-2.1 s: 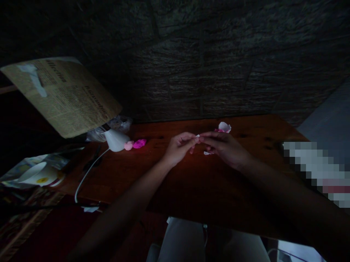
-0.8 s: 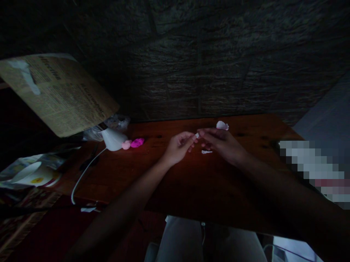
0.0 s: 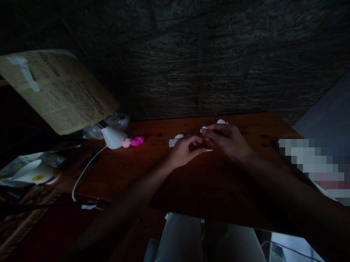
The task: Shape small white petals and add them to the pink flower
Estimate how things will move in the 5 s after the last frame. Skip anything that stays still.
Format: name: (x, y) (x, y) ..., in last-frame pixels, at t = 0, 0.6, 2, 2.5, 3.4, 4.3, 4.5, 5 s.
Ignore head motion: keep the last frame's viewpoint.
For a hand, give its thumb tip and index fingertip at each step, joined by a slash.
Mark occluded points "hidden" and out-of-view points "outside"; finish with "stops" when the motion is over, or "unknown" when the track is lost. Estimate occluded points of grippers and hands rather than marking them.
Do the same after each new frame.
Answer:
narrow folded white petal: (208, 150) (201, 138) (195, 133) (194, 132) hidden hidden hidden hidden
left hand: (206, 150)/(205, 143) (199, 140)/(200, 139) (199, 137)/(196, 134) (199, 137)/(195, 134) (198, 135)/(194, 133) (199, 136)/(198, 131) (197, 133)/(198, 130) (197, 132)/(196, 132)

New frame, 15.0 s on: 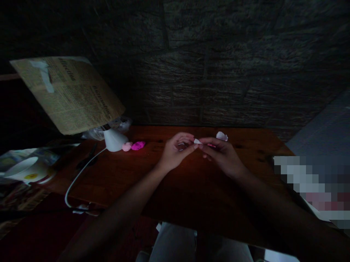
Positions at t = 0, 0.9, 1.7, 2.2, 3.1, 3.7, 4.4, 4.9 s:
small rolled white petal bud: (197, 141) (197, 145) (216, 132) (227, 132) hidden (211, 141) (205, 149) hidden
cupped pale pink-white flower: (221, 136) (221, 136) (221, 136) (221, 136) hidden (205, 151) (205, 153) (204, 154)
left hand: (197, 146)/(193, 140) (199, 149)/(196, 145) (201, 152)/(198, 145) (201, 152)/(200, 152) (206, 158)/(201, 145) (206, 159)/(204, 146) (207, 161)/(205, 149) (207, 161)/(205, 152)
right hand: (198, 146)/(195, 143) (196, 149)/(193, 145) (213, 136)/(212, 130) (225, 134)/(225, 135) unknown

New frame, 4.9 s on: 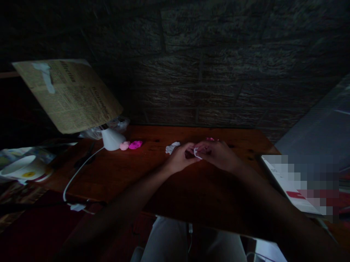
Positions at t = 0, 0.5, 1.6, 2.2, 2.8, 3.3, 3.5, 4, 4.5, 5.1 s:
cupped pale pink-white flower: (198, 153) (198, 153) (199, 152) (199, 153) (198, 154) (197, 153) (197, 153) (199, 152) (201, 152) (206, 149)
right hand: (198, 153)/(194, 152) (199, 156)/(194, 154) (202, 153)/(196, 153) (200, 153)/(196, 157) (198, 156)/(194, 156) (199, 158)/(194, 158) (198, 158)/(195, 158) (203, 152)/(200, 147) (203, 159)/(196, 149) (209, 154)/(201, 145)

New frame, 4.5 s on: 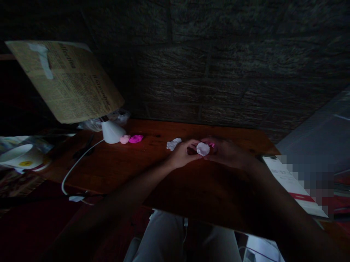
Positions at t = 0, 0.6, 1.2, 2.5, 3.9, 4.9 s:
cupped pale pink-white flower: (203, 149) (208, 147) stops
flat white scalloped petal piece: (174, 144) (174, 144) (174, 144) (174, 144) (189, 149) (188, 145)
left hand: (202, 157)/(202, 146) (202, 155)/(201, 143) (202, 155)/(202, 147) (190, 144)/(190, 141) (190, 154)/(192, 146) (192, 143)/(192, 144)
right hand: (205, 156)/(198, 146) (211, 152)/(203, 143) (212, 152)/(206, 143) (215, 146)/(215, 151) (220, 129)/(220, 139) (197, 145)/(194, 143)

